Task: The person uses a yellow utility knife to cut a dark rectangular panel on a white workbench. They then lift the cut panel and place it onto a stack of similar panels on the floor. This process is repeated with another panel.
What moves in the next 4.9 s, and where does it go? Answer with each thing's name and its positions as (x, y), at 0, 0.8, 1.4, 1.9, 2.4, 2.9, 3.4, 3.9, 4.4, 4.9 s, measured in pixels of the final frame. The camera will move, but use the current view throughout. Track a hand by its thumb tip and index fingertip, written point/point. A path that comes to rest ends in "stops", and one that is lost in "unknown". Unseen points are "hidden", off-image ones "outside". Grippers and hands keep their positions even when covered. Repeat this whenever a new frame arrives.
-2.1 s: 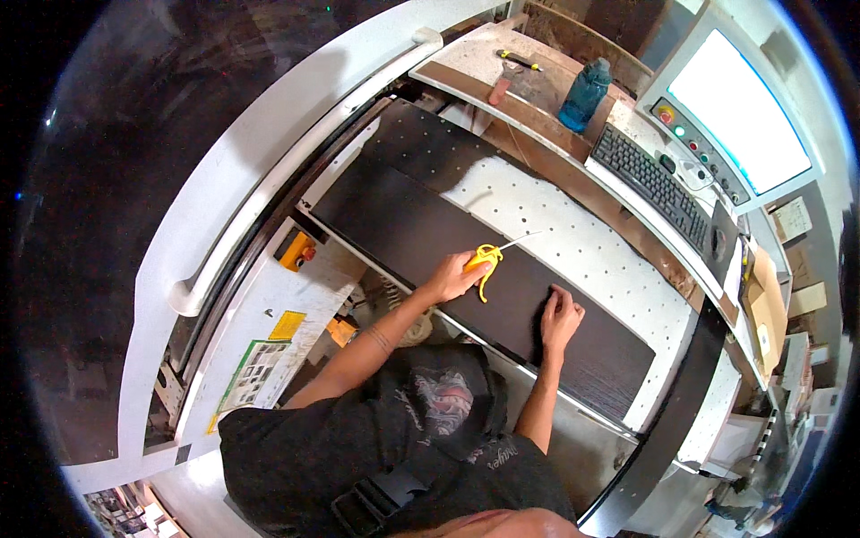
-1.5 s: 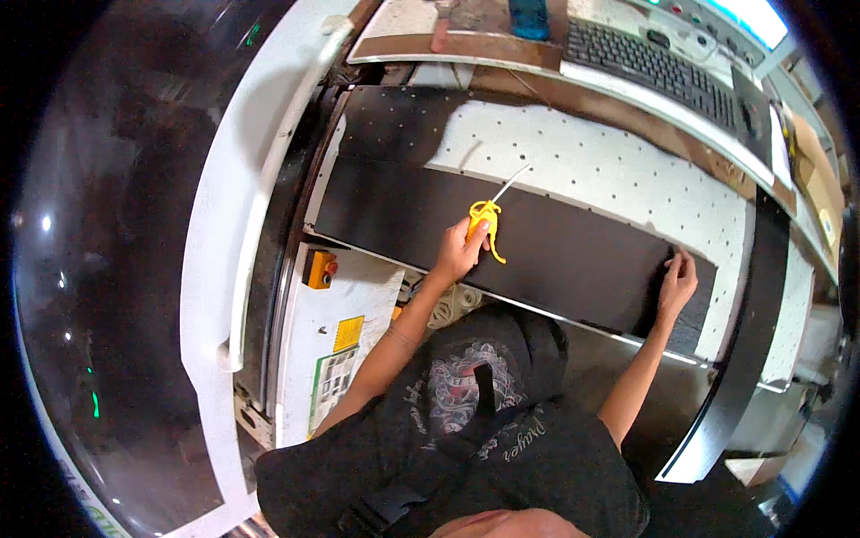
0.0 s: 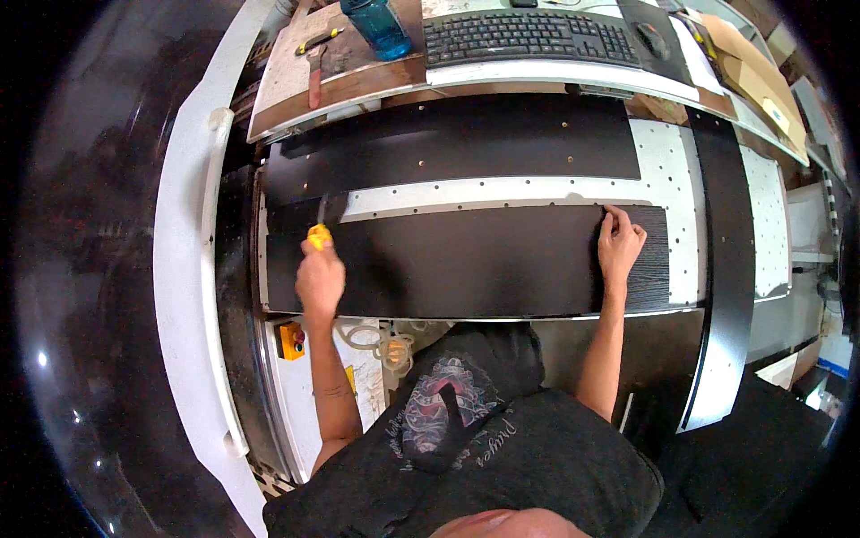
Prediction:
yellow air blow gun: (318, 238) (305, 274) (293, 254) (220, 423) (228, 415) stops
long black wood-grain panel: (457, 139) (457, 139) (457, 139) (457, 139) (457, 139) (446, 180) (572, 323) (687, 434) (711, 344) (712, 261)
left hand: (331, 243)/(319, 249) (311, 277)/(304, 285) (291, 262)/(306, 268) (220, 414)/(219, 425) (258, 370)/(247, 367) (404, 288)/(393, 275) (492, 321)/(510, 331) (644, 425)/(630, 437) (682, 365)/(675, 371) (618, 369)/(617, 369)
right hand: (608, 216)/(607, 209) (611, 211)/(611, 204) (610, 214)/(609, 206) (652, 171)/(669, 160) (599, 118)/(623, 109) (641, 186)/(652, 165) (741, 441)/(752, 431) outside (676, 490)/(685, 494) (700, 414)/(706, 415)

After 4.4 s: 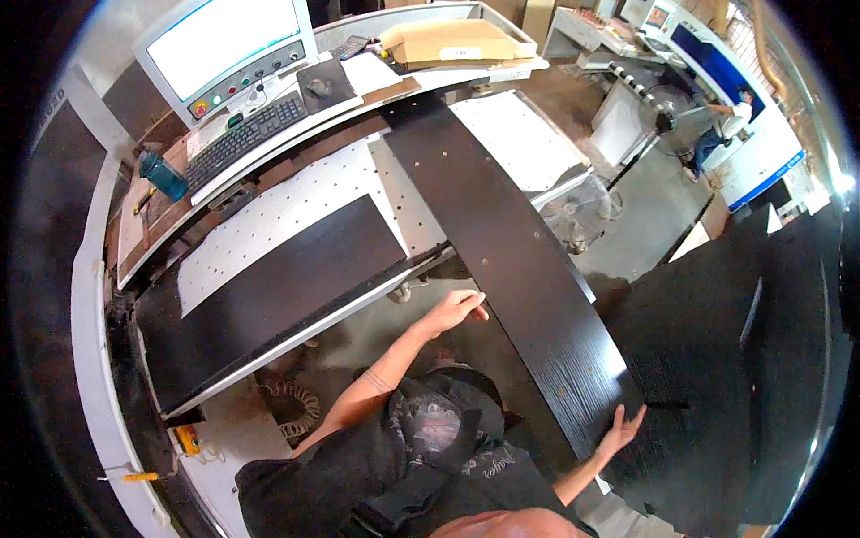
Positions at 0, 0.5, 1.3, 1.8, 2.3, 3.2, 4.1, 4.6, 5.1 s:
long black wood-grain panel: (517, 262) (490, 206) (467, 156) stops
long black wood-grain panel: (275, 296) (275, 296) (275, 296) (278, 305) (260, 334) (247, 279) (236, 286) (226, 276) (223, 276)
left hand: (482, 296)/(486, 307) (424, 339)/(432, 342) (362, 345)/(371, 345) (287, 367)/(299, 365) (249, 363)/(266, 370) (210, 318)/(232, 308) (190, 324)/(199, 329) (192, 313)/(177, 326) (194, 310)/(174, 324)
right hand: (623, 407)/(644, 403) (578, 329)/(596, 327) (421, 252)/(425, 235) (416, 272)/(423, 256) (425, 306)/(397, 284) (367, 187)/(374, 180) (288, 222)/(295, 228) (305, 230)/(302, 200) (302, 236)/(298, 218)

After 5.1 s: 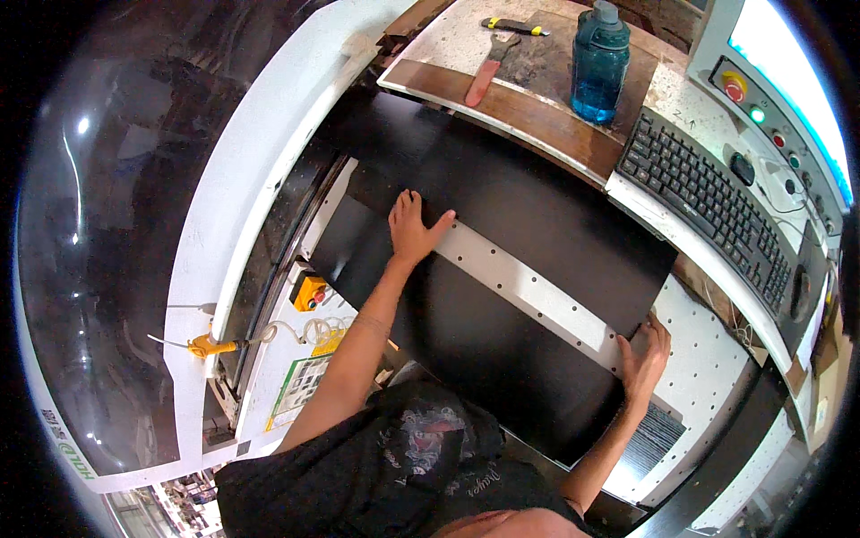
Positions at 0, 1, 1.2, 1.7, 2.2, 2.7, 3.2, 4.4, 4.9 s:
long black wood-grain panel: (517, 208) (508, 195) (503, 188) (484, 188) (429, 216) (405, 204) (405, 204) hidden hidden
left hand: (451, 216)/(413, 192) (420, 197)/(404, 188) (418, 195)/(403, 188) (428, 188)/(429, 197) (381, 385)/(389, 388) (232, 355)/(218, 353) (342, 370)/(338, 365) (521, 487)/(525, 483) (530, 493)/(535, 489)
right hand: (625, 342)/(645, 326) (610, 329)/(628, 304) (609, 327)/(630, 297) (621, 316)/(638, 301) (638, 309)/(644, 300) (634, 283)/(643, 276) (552, 235)/(555, 227) (435, 412)/(422, 400) (462, 460)/(459, 447)

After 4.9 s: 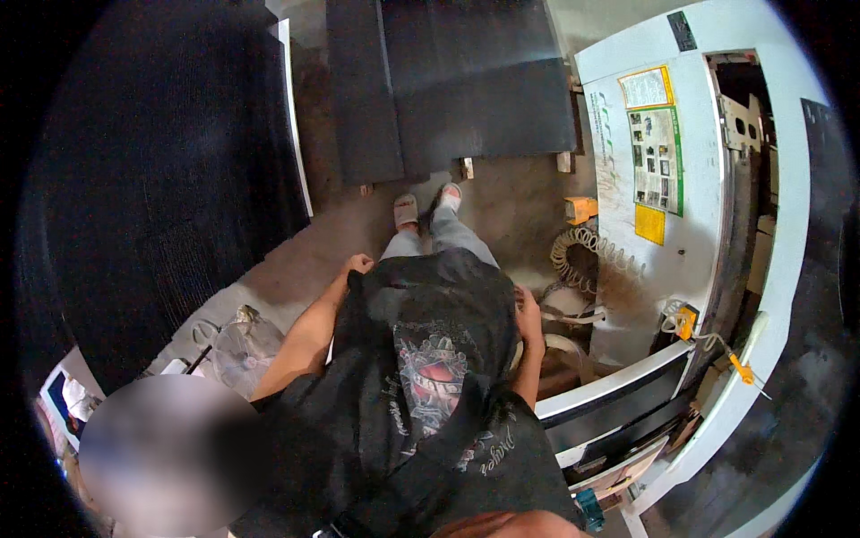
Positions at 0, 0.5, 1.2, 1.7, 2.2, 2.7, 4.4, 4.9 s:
bundle of long black panels: (363, 87) (363, 87) (368, 146) (369, 135) (367, 131) (363, 137) (420, 161) (455, 270)
left hand: (374, 261)/(371, 260) (368, 226)/(375, 226) (355, 181)/(341, 185) (355, 177)/(344, 186) (354, 179)/(343, 188) (357, 194)/(343, 203) (353, 121)/(356, 137) (410, 151)/(403, 168)
right hand: (511, 295)/(516, 286) (541, 291)/(534, 291) (401, 192)/(407, 178) (387, 184)/(404, 172) (385, 186)/(403, 174) (387, 201)/(404, 189) (479, 281)/(490, 305) (460, 401)/(461, 414)

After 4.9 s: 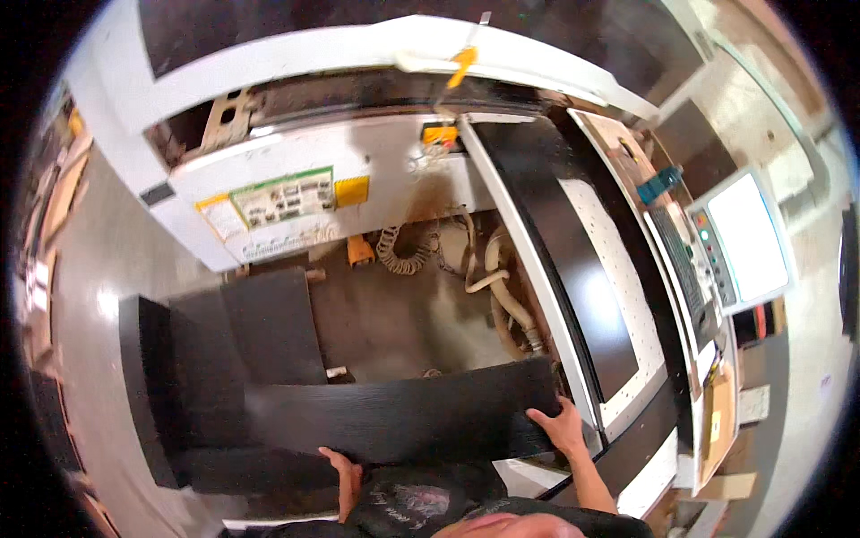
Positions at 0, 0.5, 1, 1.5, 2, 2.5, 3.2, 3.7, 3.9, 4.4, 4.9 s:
yellow air blow gun: (462, 65) (462, 65) (462, 65) (462, 65) (462, 65) (462, 65) (462, 65) (462, 65) (438, 62) (553, 115) (613, 285)
bundle of long black panels: (410, 420) (479, 350) (552, 326) (567, 288) (551, 237) (540, 233) (536, 236) (544, 258) stops
left hand: (317, 443)/(335, 442) (388, 315)/(400, 319) (519, 285)/(502, 294) (538, 248)/(520, 258) (488, 188)/(477, 173) (464, 149)/(463, 131) (449, 137)/(451, 124) (442, 60)/(423, 54) (428, 65)/(404, 65) (543, 115)/(530, 114) (612, 289)/(605, 282)
right hand: (531, 414)/(550, 401) (598, 452)/(603, 450) (606, 474)/(595, 481) (623, 429)/(604, 439) (646, 413)/(640, 421) (627, 400)/(613, 421) (620, 399)/(605, 417) (634, 388)/(634, 394) (632, 372)/(638, 375) stops

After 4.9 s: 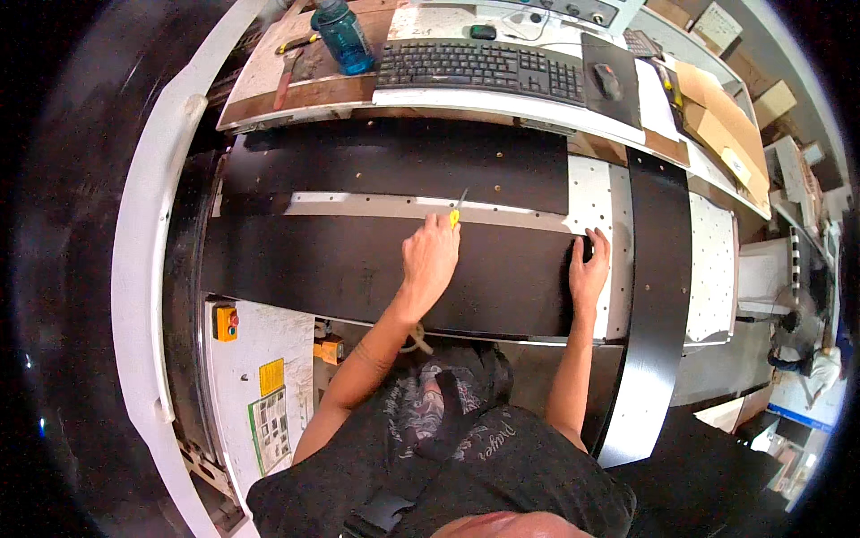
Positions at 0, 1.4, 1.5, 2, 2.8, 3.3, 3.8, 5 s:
yellow air blow gun: (453, 221) (307, 317) (254, 314) (134, 418) (164, 390) (164, 390) (164, 390) hidden
long black wood-grain panel: (400, 159) (400, 159) (400, 159) (400, 159) (388, 153) (404, 168) (574, 304) (644, 314)
left hand: (456, 231)/(442, 232) (304, 312)/(310, 320) (259, 313)/(262, 322) (131, 411)/(139, 419) (192, 386)/(191, 383) (332, 275)/(307, 253) (472, 298)/(488, 282) (572, 331)/(585, 317)
right hand: (580, 240)/(590, 232) (589, 238)/(595, 230) (588, 237)/(595, 229) (588, 231)/(596, 225) (546, 146)/(565, 138) (579, 173)/(588, 146) (753, 445)/(786, 417) (628, 474)/(639, 471)

